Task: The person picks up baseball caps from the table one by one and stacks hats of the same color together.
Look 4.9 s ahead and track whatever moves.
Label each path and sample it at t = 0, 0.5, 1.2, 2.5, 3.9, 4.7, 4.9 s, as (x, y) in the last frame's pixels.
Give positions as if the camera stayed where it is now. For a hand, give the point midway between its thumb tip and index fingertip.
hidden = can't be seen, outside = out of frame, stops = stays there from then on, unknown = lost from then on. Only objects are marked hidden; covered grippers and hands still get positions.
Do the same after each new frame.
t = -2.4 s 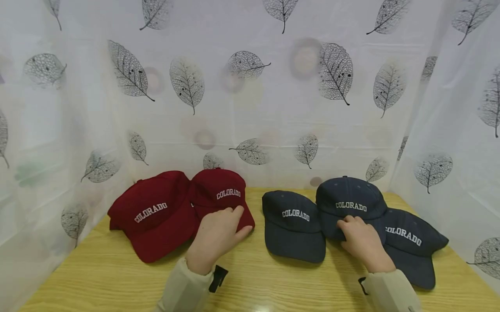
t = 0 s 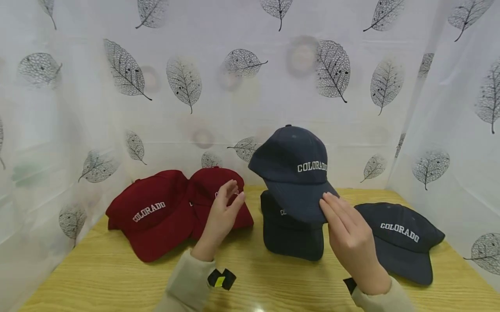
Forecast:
navy Colorado baseball cap: (295, 172) (276, 182) (277, 185) (267, 197) (291, 228) (279, 222) (276, 217)
navy Colorado baseball cap: (291, 231) (291, 231) (291, 231) (291, 231) hidden hidden (320, 217)
left hand: (240, 187) (231, 181) (248, 190) (238, 186) (258, 201) (245, 198) (240, 198)
right hand: (326, 207) (312, 216) (307, 218) (318, 204) (342, 204) (312, 221) (300, 238)

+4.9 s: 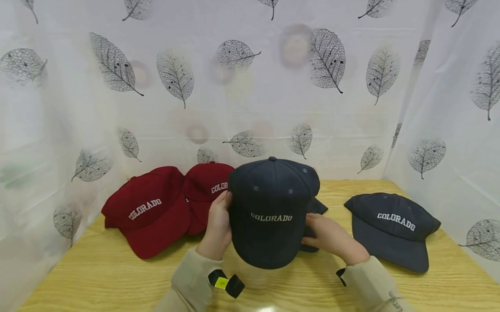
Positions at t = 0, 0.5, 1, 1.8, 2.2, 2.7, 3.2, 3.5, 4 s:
navy Colorado baseball cap: (272, 211) (274, 210) (276, 213) (290, 229) (288, 233) (285, 234) (284, 231) (281, 227) (285, 226)
navy Colorado baseball cap: (316, 211) (314, 210) (321, 205) (333, 199) (332, 199) (332, 198) (332, 195) (331, 192) (332, 190)
left hand: (235, 194) (235, 194) (240, 197) (252, 214) (254, 219) (250, 217) (250, 215) stops
right hand: (297, 232) (288, 245) (308, 234) (334, 223) (334, 223) (336, 222) (341, 210) (346, 207) (346, 203)

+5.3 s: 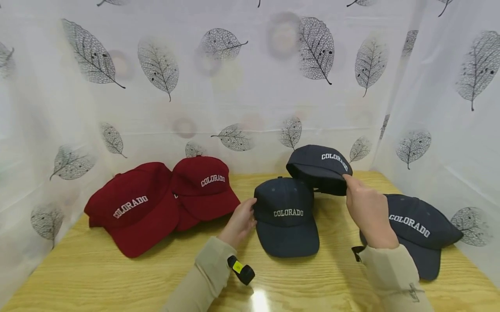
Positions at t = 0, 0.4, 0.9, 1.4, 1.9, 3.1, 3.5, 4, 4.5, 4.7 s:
navy Colorado baseball cap: (321, 168) (323, 158) (312, 164) (292, 181) (284, 190) (281, 207) (281, 208) (282, 210) (283, 212) (283, 215)
right hand: (348, 180) (360, 174) (370, 178) (332, 187) (307, 205) (297, 230) (297, 237) (312, 215) (312, 220) (311, 223)

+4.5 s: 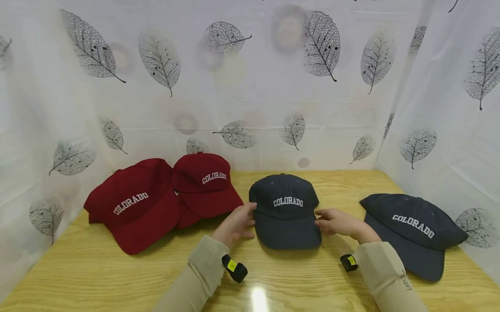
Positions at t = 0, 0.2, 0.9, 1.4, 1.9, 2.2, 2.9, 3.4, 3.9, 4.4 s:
left hand: (255, 207) (256, 208) (256, 211) (259, 209) (275, 203) (275, 202) (260, 225) (268, 227) stops
right hand: (314, 219) (313, 222) (313, 228) (314, 211) (295, 203) (293, 203) (316, 214) (316, 217) stops

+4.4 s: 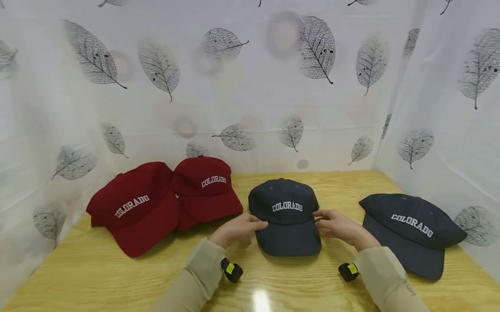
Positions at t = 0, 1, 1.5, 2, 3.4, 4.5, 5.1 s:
navy Colorado baseball cap: (285, 216) (272, 220) stops
navy Colorado baseball cap: (410, 233) (410, 233) (410, 228) (409, 230) (407, 215) (376, 192) (348, 184)
right hand: (314, 219) (336, 225) (369, 249) (410, 267) (435, 247) (413, 230) (384, 216)

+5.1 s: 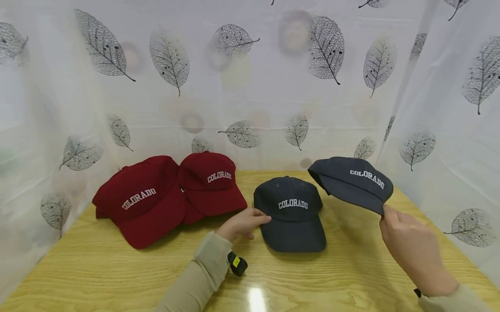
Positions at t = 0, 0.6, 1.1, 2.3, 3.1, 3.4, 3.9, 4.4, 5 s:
navy Colorado baseball cap: (355, 183) (333, 176) (314, 174) (301, 175) (293, 188) (291, 193) (289, 196) (288, 203) (286, 209)
left hand: (270, 220) (269, 220) (270, 220) (269, 220) (269, 219) (269, 220) (268, 220) (258, 213) (253, 211)
right hand: (390, 215) (370, 206) (353, 202) (343, 199) (324, 208) (317, 213) (314, 216) (310, 222) (306, 234)

